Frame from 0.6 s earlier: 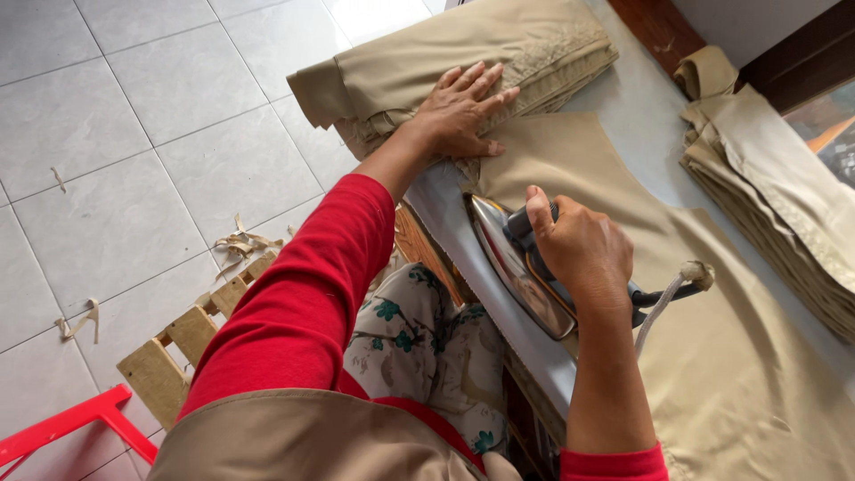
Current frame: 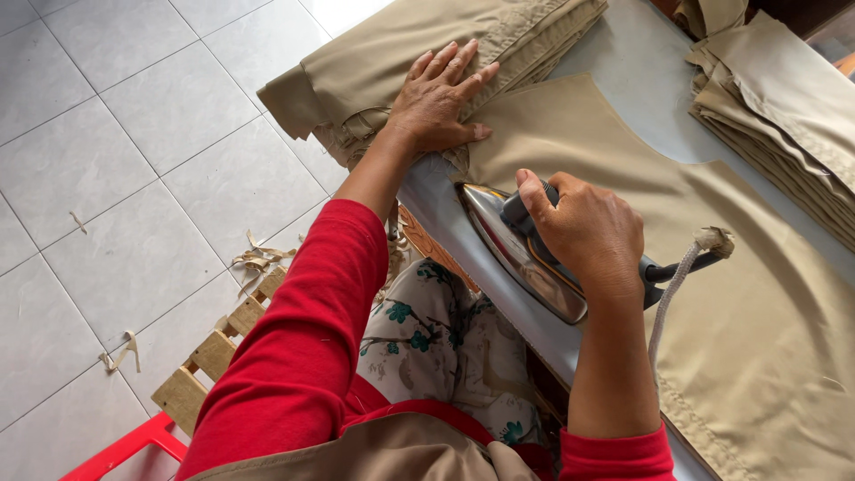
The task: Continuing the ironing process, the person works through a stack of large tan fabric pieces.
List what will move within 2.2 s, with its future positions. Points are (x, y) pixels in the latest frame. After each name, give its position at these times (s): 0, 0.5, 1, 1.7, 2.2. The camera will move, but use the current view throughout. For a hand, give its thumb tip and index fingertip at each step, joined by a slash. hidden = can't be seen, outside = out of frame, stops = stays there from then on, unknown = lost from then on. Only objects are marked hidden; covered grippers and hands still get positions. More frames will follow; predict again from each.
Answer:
clothes iron with dark handle: (532, 254) (531, 254) (536, 270) (659, 394) (652, 388)
left hand: (489, 142)/(497, 73) (488, 141)/(497, 73) (489, 142)/(497, 74) (486, 138)/(491, 72) (484, 183)/(456, 174)
right hand: (525, 181)/(556, 228) (524, 181)/(558, 231) (518, 201)/(546, 240) (679, 353)/(692, 387) (669, 337)/(698, 388)

